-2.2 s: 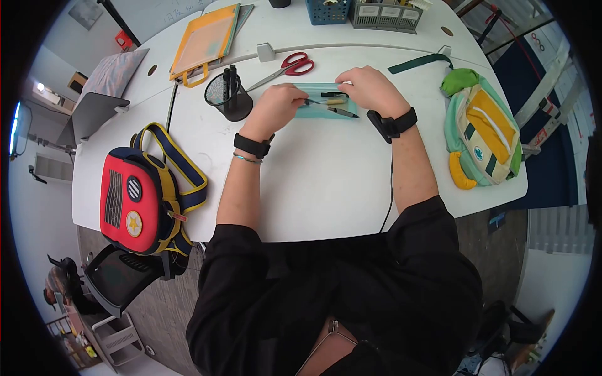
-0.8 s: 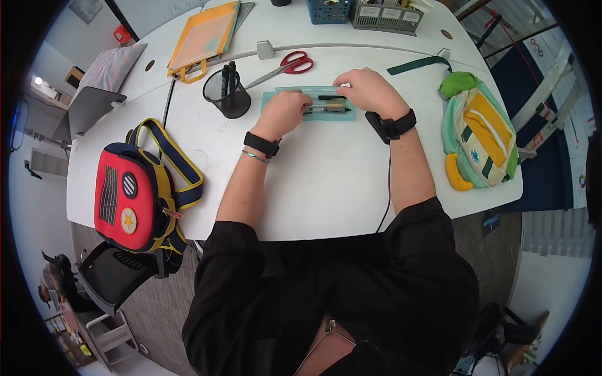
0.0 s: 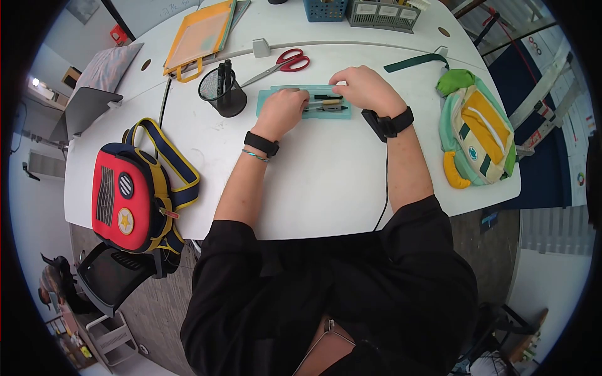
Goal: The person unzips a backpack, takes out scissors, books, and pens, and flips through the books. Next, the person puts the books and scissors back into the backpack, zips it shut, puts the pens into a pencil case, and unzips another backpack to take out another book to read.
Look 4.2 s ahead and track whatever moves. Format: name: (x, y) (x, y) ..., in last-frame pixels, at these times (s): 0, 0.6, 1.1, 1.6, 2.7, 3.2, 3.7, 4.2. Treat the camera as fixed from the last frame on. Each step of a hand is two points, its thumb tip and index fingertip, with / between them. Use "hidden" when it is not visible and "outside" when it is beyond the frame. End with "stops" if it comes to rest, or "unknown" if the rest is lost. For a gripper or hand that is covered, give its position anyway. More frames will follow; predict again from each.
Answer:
left hand: (304, 103)/(304, 104) (292, 103)/(296, 102) (297, 101)/(296, 100) (295, 96)/(287, 99) (291, 111)/(301, 111) (289, 100)/(293, 100) (294, 103)/(294, 104) (288, 110)/(294, 111)

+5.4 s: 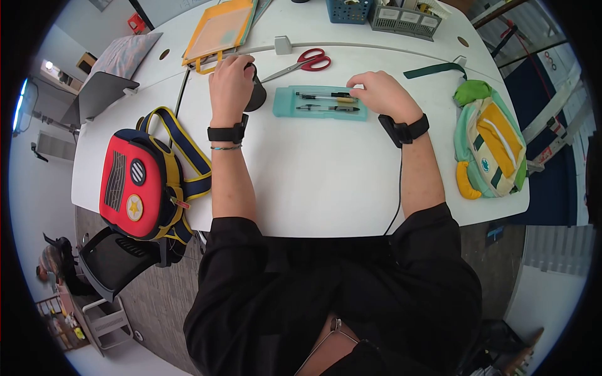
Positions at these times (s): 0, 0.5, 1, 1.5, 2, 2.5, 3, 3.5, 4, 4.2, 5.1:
pair of black markers: hidden (224, 78) (329, 91) (320, 99) (325, 101) (331, 108) (331, 108) (333, 108) (339, 109) (343, 110) (332, 112)
left hand: (250, 68)/(250, 60) (212, 67)/(206, 56) (303, 78)/(300, 64) (294, 101)/(287, 93) (300, 104)/(296, 95) (305, 113)/(304, 104) (309, 113)/(306, 105) (310, 114)/(311, 104) (318, 110)/(322, 106) (322, 111)/(326, 107) (308, 111)/(311, 106)

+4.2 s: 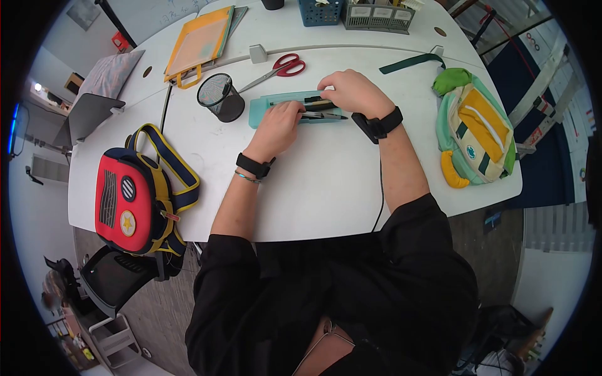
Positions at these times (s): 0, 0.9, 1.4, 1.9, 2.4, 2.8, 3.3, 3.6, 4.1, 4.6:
teal pencil case: (305, 108) (296, 110) (294, 110) (292, 110) (291, 111) (290, 111) (293, 112) (298, 110) (283, 111) (292, 111)
pair of black markers: (318, 112) (307, 115) (304, 115) (301, 116) (301, 116) (303, 116) (303, 116) (303, 116) (303, 116) (315, 114)
short thin pen: (227, 91) (227, 91) (227, 91) (227, 91) (227, 91) (227, 91) (228, 87) (301, 112) hidden hidden
left hand: (298, 115)/(301, 111) (284, 116)/(287, 111) (276, 118)/(285, 108) (272, 112)/(275, 110) (272, 113)/(276, 107) (264, 114)/(264, 114) (228, 82)/(222, 79) (284, 126)/(289, 118) (311, 117)/(314, 109) (303, 124)/(300, 106)

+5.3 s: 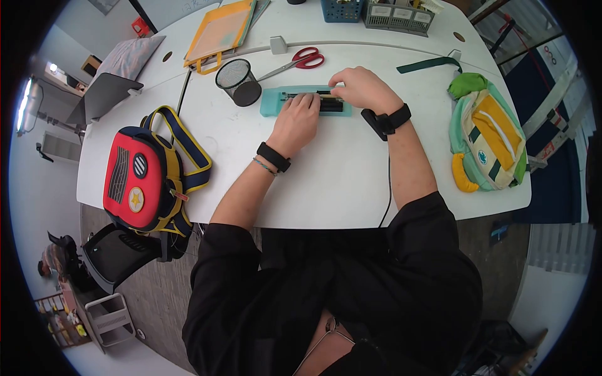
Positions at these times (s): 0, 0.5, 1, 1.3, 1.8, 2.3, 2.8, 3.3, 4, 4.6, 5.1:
left hand: (311, 114)/(316, 97) (307, 105)/(308, 103) (306, 108)/(308, 102) (303, 108)/(307, 103) (301, 106)/(303, 102) (307, 113)/(314, 96) (325, 117)/(315, 92) (326, 121)/(322, 101) (294, 123)/(300, 100) (275, 115)/(280, 92) (234, 124)/(224, 109)

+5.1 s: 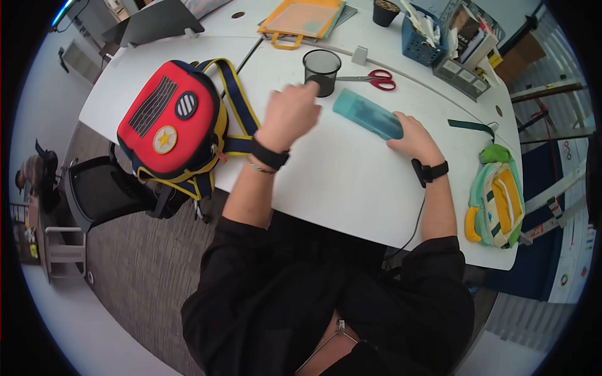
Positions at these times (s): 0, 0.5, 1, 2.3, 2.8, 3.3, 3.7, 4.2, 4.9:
teal pencil case: (368, 115) (293, 101) (221, 109) hidden hidden hidden hidden hidden hidden
red-handled scissors: (368, 79) (368, 79) (368, 79) (368, 79) (368, 79) (380, 92) (317, 81) (247, 115) hidden
left hand: (316, 109)/(311, 91) (207, 116)/(201, 99) (177, 111)/(171, 102) (197, 158)/(190, 146) (205, 151)/(196, 133) (195, 116)/(184, 109) (188, 117)/(183, 114) (182, 124)/(171, 114) (197, 163)/(188, 146)
right hand: (391, 143)/(394, 114) (320, 126)/(325, 99) (246, 125)/(245, 93) (220, 159)/(228, 156) (380, 96)/(379, 94) (398, 88)/(400, 91) (345, 78)/(335, 85) (274, 91)/(263, 107) (216, 167)/(226, 155)

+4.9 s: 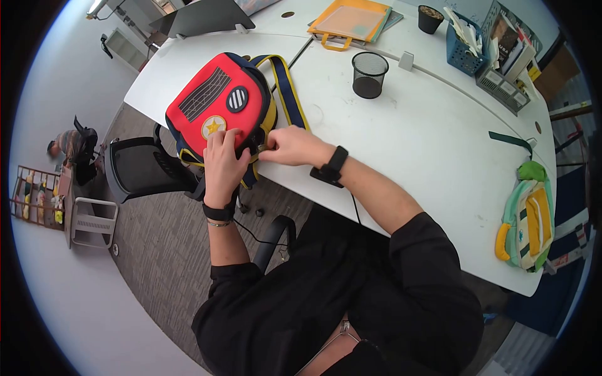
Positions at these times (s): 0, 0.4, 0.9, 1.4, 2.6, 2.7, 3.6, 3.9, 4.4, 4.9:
green and yellow backpack: (526, 218) (526, 218) (526, 218) (526, 218) (526, 218) (526, 218) (526, 218) (531, 221) (527, 225) (486, 221)
left hand: (244, 148)/(238, 131) (248, 141)/(241, 134) (259, 126)/(245, 108) (262, 122)/(256, 116) (262, 134)/(256, 125) (262, 137)/(255, 126) (250, 119)/(230, 109) (360, 164)/(364, 143) (410, 236)/(425, 220) (429, 250)/(450, 236)
right hand: (263, 155)/(274, 145) (256, 136)/(264, 150) (266, 75)/(266, 83) (249, 42)/(249, 49) (253, 57)/(249, 51) (261, 65)/(256, 60) (515, 266)/(522, 261) (513, 246)/(519, 240) (511, 231)/(514, 229) (448, 255)/(446, 249)

